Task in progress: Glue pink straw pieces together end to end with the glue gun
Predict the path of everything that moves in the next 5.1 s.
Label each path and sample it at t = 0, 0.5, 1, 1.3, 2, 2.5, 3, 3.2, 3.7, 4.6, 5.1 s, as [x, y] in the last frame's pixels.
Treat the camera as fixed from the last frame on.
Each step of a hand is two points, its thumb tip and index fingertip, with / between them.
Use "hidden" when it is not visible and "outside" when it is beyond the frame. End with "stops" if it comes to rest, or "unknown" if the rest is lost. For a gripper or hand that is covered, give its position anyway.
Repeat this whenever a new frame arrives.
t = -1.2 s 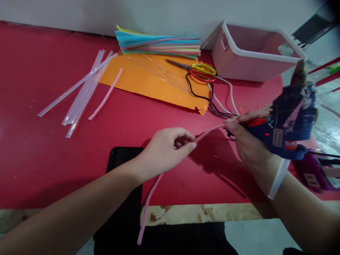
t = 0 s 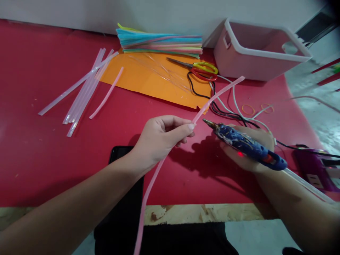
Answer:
blue hot glue gun: [246, 145] [239, 148] [239, 147] [240, 148] [241, 149] [242, 149] [243, 148] [243, 149] [247, 151] [241, 151] [241, 150]
left hand: [199, 127]/[191, 133] [198, 129]/[192, 135] [199, 130]/[191, 137] [200, 130]/[190, 138] [201, 130]/[191, 138] [202, 133]/[195, 140] [202, 133]/[194, 140] [202, 133]/[194, 141] [202, 133]/[194, 141] [203, 134]/[195, 141] [202, 134]/[196, 139]

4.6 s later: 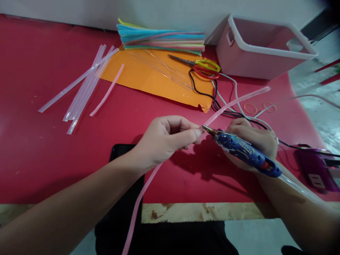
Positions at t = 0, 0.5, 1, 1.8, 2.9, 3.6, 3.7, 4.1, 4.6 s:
long pink straw: [177, 147] [177, 147] [177, 147] [174, 151] [174, 151] [185, 158] [183, 159] [184, 155] [176, 149]
blue hot glue gun: [243, 150] [244, 149] [246, 149] [249, 149] [312, 131] [279, 113] [280, 114] [289, 118] [254, 146]
left hand: [206, 133]/[197, 139] [204, 132]/[198, 138] [204, 133]/[198, 137] [203, 135]/[202, 136] [205, 133]/[202, 137] [207, 148]/[204, 152] [205, 148]/[202, 153] [202, 144]/[200, 147] [202, 129]/[195, 136]
right hand: [220, 145]/[226, 147] [220, 144]/[226, 145] [221, 145]/[228, 145] [224, 144]/[229, 145] [240, 124]/[241, 128] [223, 124]/[232, 125] [223, 125]/[231, 124] [228, 124]/[235, 120] [223, 145]/[227, 141]

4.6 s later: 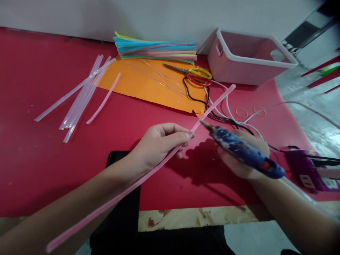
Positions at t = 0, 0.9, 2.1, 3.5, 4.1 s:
long pink straw: [170, 155] [169, 148] [168, 150] [175, 149] [175, 152]
blue hot glue gun: [243, 150] [238, 147] [233, 151] [240, 158] [242, 158]
left hand: [194, 136]/[188, 143] [183, 137]/[186, 138] [198, 131]/[190, 134] [198, 135]/[194, 138] [198, 135]/[195, 137]

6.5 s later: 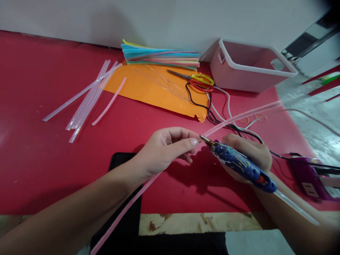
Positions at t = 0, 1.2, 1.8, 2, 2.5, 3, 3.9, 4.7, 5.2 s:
blue hot glue gun: [240, 164] [243, 162] [245, 160] [245, 160] [245, 159] [248, 157] [250, 155] stops
left hand: [200, 140]/[198, 142] [199, 141]/[201, 138] [200, 142]/[198, 139] [199, 142]/[198, 139] [197, 142]/[198, 139] [199, 143]/[199, 139] [198, 146]/[204, 137] [196, 143]/[203, 133] [192, 142]/[202, 133]
right hand: [220, 154]/[221, 156] [221, 153]/[222, 152] [221, 153]/[223, 151] [221, 152]/[223, 151] [222, 152]/[225, 150] [224, 150]/[230, 151] [224, 148]/[231, 150] [222, 151]/[230, 153] [223, 148]/[231, 149]

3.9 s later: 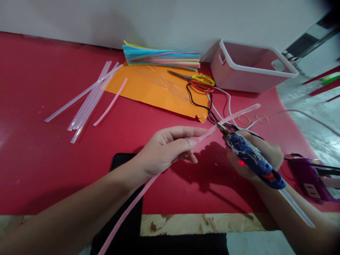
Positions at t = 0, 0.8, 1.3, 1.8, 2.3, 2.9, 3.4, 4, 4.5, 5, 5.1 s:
long pink straw: [176, 157] [176, 154] [174, 153] [172, 151] [172, 151] [172, 151] [173, 152] [173, 156] [177, 165] [178, 170] [176, 170]
blue hot glue gun: [251, 156] [250, 157] [251, 155] [250, 154] [249, 155] [246, 155] [244, 157] [247, 160] [249, 162] stops
left hand: [199, 147]/[205, 138] [197, 144]/[205, 134] [193, 143]/[204, 134] [191, 142]/[203, 131] [189, 142]/[202, 131] [190, 141]/[203, 131] [196, 139]/[201, 135] [197, 132]/[194, 134] [197, 138]/[190, 148] [203, 152]/[192, 152] [202, 151]/[191, 151]
right hand: [226, 149]/[232, 151] [223, 152]/[231, 154] [225, 149]/[232, 150] [226, 148]/[234, 152] [226, 147]/[234, 152] [225, 149]/[230, 152] [223, 151]/[225, 151] unknown

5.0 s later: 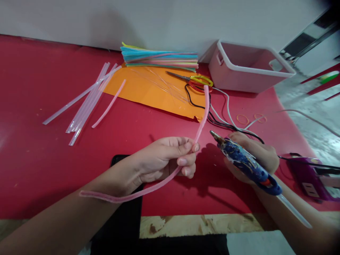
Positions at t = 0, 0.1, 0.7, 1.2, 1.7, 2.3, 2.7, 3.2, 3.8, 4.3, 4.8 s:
long pink straw: [176, 172] [174, 171] [171, 159] [171, 159] stops
blue hot glue gun: [248, 163] [248, 163] [238, 158] [233, 157] [234, 158] [235, 159] [235, 159] [236, 159] [239, 158] [239, 156] [242, 155]
left hand: [201, 153]/[190, 154] [200, 152]/[190, 153] [196, 141]/[189, 142] [203, 142]/[187, 144] [197, 141]/[188, 144] [195, 141]/[192, 140] [196, 141]/[194, 138] [198, 140]/[196, 139] [198, 140]/[196, 138] [201, 140]/[196, 139] [202, 142]/[195, 140]
right hand: [225, 154]/[225, 154] [225, 154]/[226, 154] [219, 153]/[223, 154] [216, 154]/[217, 153] [217, 155]/[219, 153] [219, 153]/[221, 155] [219, 154]/[220, 155] [220, 154]/[221, 153] [219, 152]/[222, 153] [219, 152]/[224, 152] [221, 150]/[223, 149]

